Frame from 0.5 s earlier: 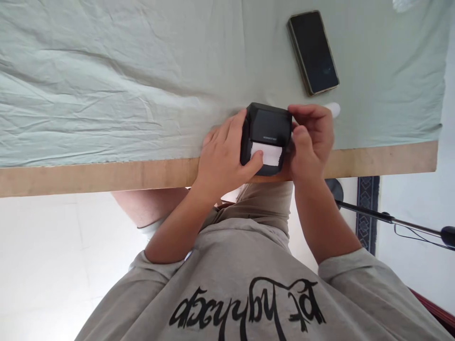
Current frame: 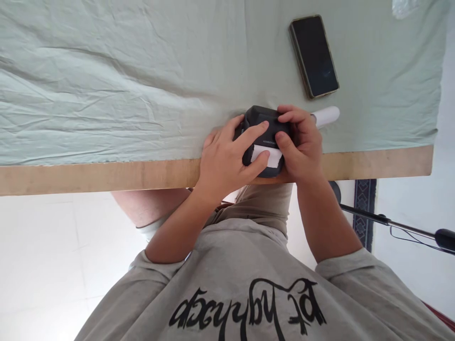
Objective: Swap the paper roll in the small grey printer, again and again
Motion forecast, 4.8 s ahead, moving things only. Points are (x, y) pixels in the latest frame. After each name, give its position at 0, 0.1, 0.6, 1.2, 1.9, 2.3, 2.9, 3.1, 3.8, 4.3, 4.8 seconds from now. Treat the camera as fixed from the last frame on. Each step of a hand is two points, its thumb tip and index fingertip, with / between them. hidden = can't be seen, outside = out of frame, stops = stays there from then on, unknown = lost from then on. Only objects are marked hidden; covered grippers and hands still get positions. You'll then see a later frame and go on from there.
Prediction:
white paper roll with wide black core: (267, 156) (266, 155) (266, 156) (266, 156) (265, 156) (265, 156) (265, 156) (265, 156) (265, 156) (267, 137) (368, 126)
black smartphone: (314, 56) (314, 56) (309, 50) (308, 49) (317, 57) stops
left hand: (263, 152)/(263, 125) (263, 151)/(263, 125) (262, 153)/(262, 124) (263, 153)/(262, 124) (259, 172)/(244, 130) (266, 177)/(241, 128) (263, 178)/(244, 130) (261, 179)/(243, 131) (253, 158)/(242, 129) (248, 154)/(244, 129) (248, 155)/(243, 130)
right hand: (275, 136)/(276, 120) (273, 138)/(269, 126) (299, 78)/(326, 45) (296, 78)/(328, 36) (285, 144)/(288, 146) (286, 142)/(287, 149) (283, 144)/(286, 148) (280, 143)/(285, 149) (297, 112)/(303, 117) (273, 138)/(266, 123) (358, 126)/(364, 121)

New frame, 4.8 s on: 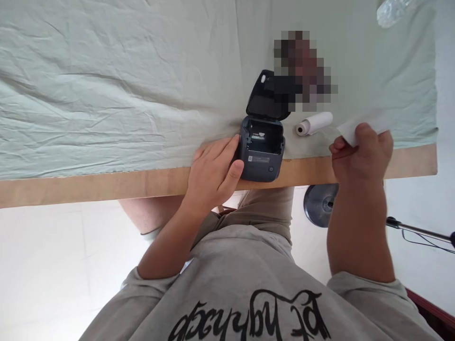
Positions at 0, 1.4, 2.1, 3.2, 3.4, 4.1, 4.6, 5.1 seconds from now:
white paper roll with narrow core: (314, 124) (308, 128) (300, 133) (309, 146) (306, 145) (299, 139) (264, 130) (264, 145)
left hand: (243, 162)/(240, 138) (246, 160)/(241, 138) (245, 161)/(240, 138) (246, 161)/(240, 138) (246, 161)/(240, 138) (246, 160)/(241, 138) (246, 162)/(240, 138) (253, 156)/(241, 133)
right hand: (351, 129)/(359, 124) (309, 137)/(300, 127) (304, 144)/(295, 120) (303, 152)/(305, 142) (297, 148)/(305, 143) (291, 150)/(301, 147) (269, 138)/(270, 139) (263, 165)/(265, 169)

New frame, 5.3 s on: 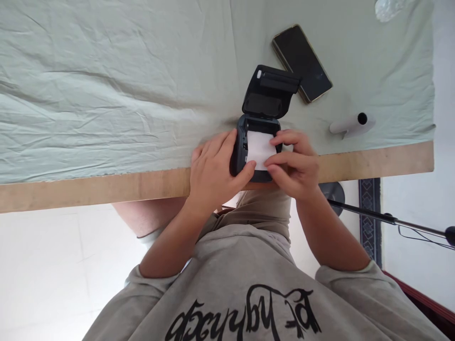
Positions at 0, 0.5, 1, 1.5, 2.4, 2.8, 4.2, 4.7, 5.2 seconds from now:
small grey printer: (258, 149) (260, 147) (260, 147) (263, 148) (262, 145) (263, 148) (261, 131) (261, 130) (262, 134)
white paper roll with narrow core: (260, 147) (263, 160) (261, 160) (262, 160) (261, 158) (261, 160) (264, 144) stops
left hand: (252, 160)/(238, 132) (250, 163)/(238, 133) (257, 167)/(252, 135) (255, 166)/(252, 134) (258, 164)/(253, 133) (265, 163)/(244, 123) (261, 171)/(242, 122) (261, 170)/(242, 119) (253, 158)/(240, 121)
right hand: (271, 161)/(268, 162) (298, 131)/(298, 109) (266, 145)/(266, 120) (274, 145)/(267, 119) (274, 143)/(266, 121) (272, 144)/(268, 122) (281, 119)/(273, 93) (287, 118)/(275, 94) (269, 139)/(278, 98)

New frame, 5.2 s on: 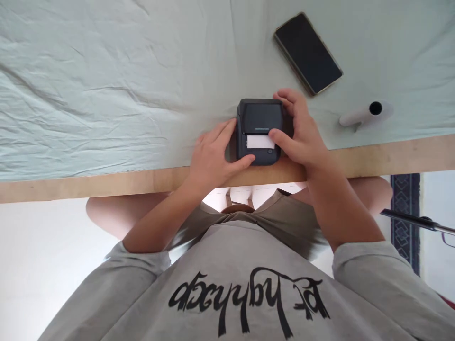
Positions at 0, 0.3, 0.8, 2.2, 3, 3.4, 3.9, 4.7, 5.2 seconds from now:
white paper roll with wide black core: (364, 115) (364, 115) (364, 115) (361, 117) (321, 122) (268, 110) (262, 119) (262, 129) (263, 134)
white paper roll with narrow core: (260, 141) (260, 141) (261, 127) (309, 118) stops
left hand: (251, 156)/(239, 120) (249, 155)/(240, 121) (253, 154)/(240, 122) (239, 147)/(241, 124) (248, 150)/(240, 123) (249, 155)/(236, 122) (249, 155)/(237, 123) (252, 145)/(240, 120) (250, 149)/(240, 119)
right hand: (266, 136)/(274, 95) (276, 104)/(285, 91) (253, 131)/(255, 116) (349, 128)/(374, 106) (303, 144)/(329, 107) (264, 121)/(256, 99) (269, 122)/(259, 120) (264, 158)/(257, 154) (290, 140)/(276, 117)

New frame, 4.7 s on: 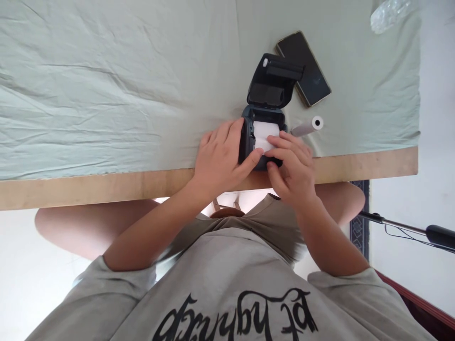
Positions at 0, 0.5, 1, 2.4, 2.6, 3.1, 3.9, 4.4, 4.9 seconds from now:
small grey printer: (263, 138) (263, 138) (263, 137) (263, 137) (262, 137) (257, 149) stops
white paper roll with wide black core: (266, 134) (267, 139) (267, 150) (261, 149) (261, 149) (261, 149) (261, 149) (261, 149) (259, 145)
left hand: (259, 148)/(245, 123) (255, 152)/(245, 121) (255, 154)/(245, 122) (252, 174)/(240, 125) (251, 173)/(241, 126) (251, 185)/(236, 134) (249, 178)/(235, 135) (244, 166)/(235, 137) (239, 164)/(236, 136)
right hand: (270, 163)/(263, 158) (298, 146)/(292, 123) (308, 133)/(307, 106) (296, 139)/(287, 155) (295, 141)/(281, 155) (288, 146)/(285, 164) (268, 152)/(277, 159) (291, 123)/(303, 122) (266, 146)/(253, 129)

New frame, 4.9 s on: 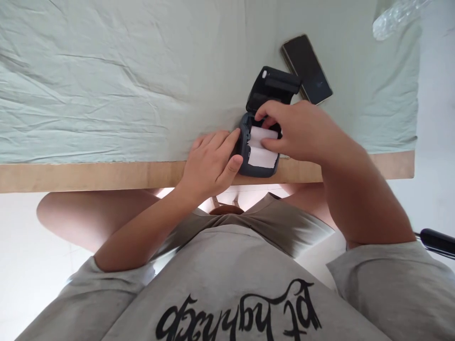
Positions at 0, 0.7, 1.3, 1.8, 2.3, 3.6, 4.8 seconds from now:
white paper roll with wide black core: (263, 140) (357, 130) (341, 128) stops
white paper roll with narrow core: (310, 124) (310, 124) (310, 124) (305, 128) hidden (264, 142) (263, 159)
left hand: (244, 155)/(240, 131) (246, 153)/(241, 131) (247, 153)/(240, 131) (247, 154)/(241, 135) (246, 158)/(238, 134) (249, 152)/(241, 125) (256, 154)/(245, 122)
right hand: (269, 141)/(257, 125) (337, 126)/(348, 133) (333, 135)/(354, 115) (298, 134)/(310, 110) unknown

